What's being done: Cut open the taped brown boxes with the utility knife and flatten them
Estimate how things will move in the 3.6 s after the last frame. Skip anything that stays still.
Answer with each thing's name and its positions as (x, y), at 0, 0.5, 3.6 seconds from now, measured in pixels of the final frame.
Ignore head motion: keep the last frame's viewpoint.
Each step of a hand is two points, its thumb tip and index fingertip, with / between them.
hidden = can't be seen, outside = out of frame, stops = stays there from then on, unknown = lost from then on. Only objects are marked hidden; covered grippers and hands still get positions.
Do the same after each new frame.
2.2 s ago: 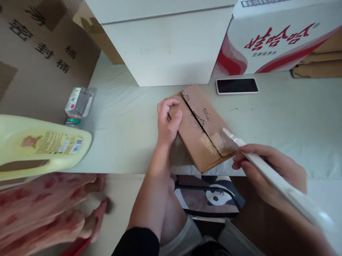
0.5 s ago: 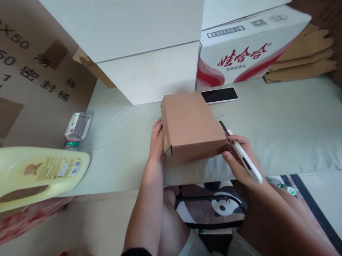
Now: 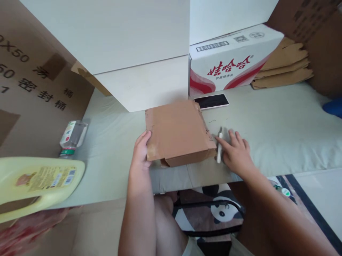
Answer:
white utility knife: (220, 146) hidden (212, 146)
taped brown cardboard box: (180, 132) (195, 131) (308, 141)
left hand: (152, 131)/(153, 132) (164, 135)/(165, 137) (157, 135)/(160, 134)
right hand: (226, 151)/(216, 138) (214, 157)/(214, 137) outside

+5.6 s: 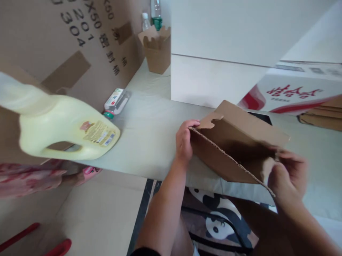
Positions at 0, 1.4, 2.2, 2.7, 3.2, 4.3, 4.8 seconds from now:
white utility knife: (271, 154) (271, 154) (271, 154) (285, 160) (313, 184) (322, 170) (274, 145)
taped brown cardboard box: (235, 149) (289, 123) (296, 144) (267, 147) (266, 147) (244, 145) (262, 149)
right hand: (276, 160)/(280, 153) (264, 173)/(261, 147) (273, 177)/(267, 163) (275, 161)/(269, 150) (307, 188)/(283, 175) (323, 168)/(308, 158) (288, 178)/(261, 154)

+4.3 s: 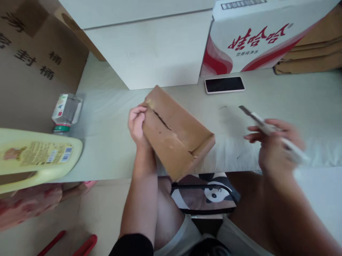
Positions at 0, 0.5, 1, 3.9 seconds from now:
white utility knife: (274, 134) (222, 129) stops
taped brown cardboard box: (175, 134) (187, 135) (195, 125) hidden
right hand: (274, 132)/(262, 123) (239, 152)/(219, 131) (217, 152)/(221, 124) unknown

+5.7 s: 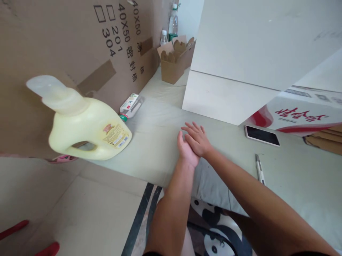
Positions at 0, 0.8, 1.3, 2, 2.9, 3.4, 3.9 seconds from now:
taped brown cardboard box: (174, 63) (174, 63) (174, 63) (174, 63) (152, 82) (165, 93) (241, 162)
left hand: (181, 130)/(196, 122) (189, 137)/(187, 126) unknown
right hand: (185, 135)/(180, 130) (175, 156)/(174, 140) (189, 137)/(185, 135) (185, 141)/(181, 136) (158, 99)/(154, 82) (175, 96)/(173, 93) (286, 170)/(285, 159)

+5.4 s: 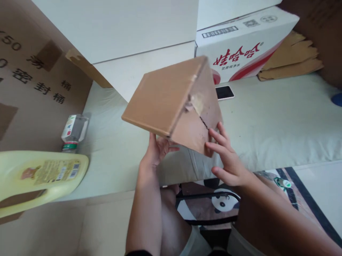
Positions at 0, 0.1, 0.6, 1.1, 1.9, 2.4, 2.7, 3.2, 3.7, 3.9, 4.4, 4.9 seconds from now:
white utility knife: (219, 142) (219, 142) (219, 142) (219, 142) (219, 142) (219, 142) (217, 130) (243, 166) (247, 175) (247, 174) (249, 176) hidden
taped brown cardboard box: (176, 103) (183, 107) (203, 114) (186, 114) (195, 128) (186, 141) (185, 141) (181, 141) stops
left hand: (152, 126)/(177, 130) (154, 128)/(184, 136) (182, 139)/(182, 141) (156, 125)/(167, 122) (170, 126)/(179, 133) (164, 130)/(160, 120) (163, 130)/(160, 120) (164, 131)/(161, 120) (165, 131)/(161, 120) (164, 132)/(161, 120) (165, 132)/(161, 120) (161, 130)/(159, 120)
right hand: (210, 171)/(206, 145) (214, 168)/(213, 141) (233, 150)/(226, 134) (209, 147)/(209, 131) (224, 157)/(216, 140) (220, 140)/(213, 133) (219, 138)/(214, 129) (246, 175)/(244, 172) (233, 166)/(218, 162) (233, 166)/(217, 161) (229, 165)/(213, 163) unknown

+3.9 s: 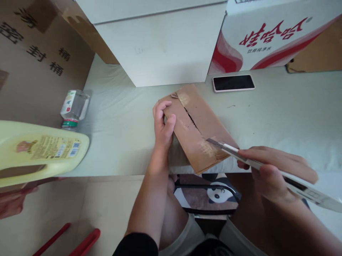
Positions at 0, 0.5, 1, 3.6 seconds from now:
taped brown cardboard box: (199, 129) (199, 130) (198, 129) (208, 111)
left hand: (174, 117)/(170, 104) (174, 117)/(171, 104) (170, 115)/(168, 103) (158, 108)/(161, 110)
right hand: (258, 165)/(239, 157) (251, 163)/(232, 158) unknown

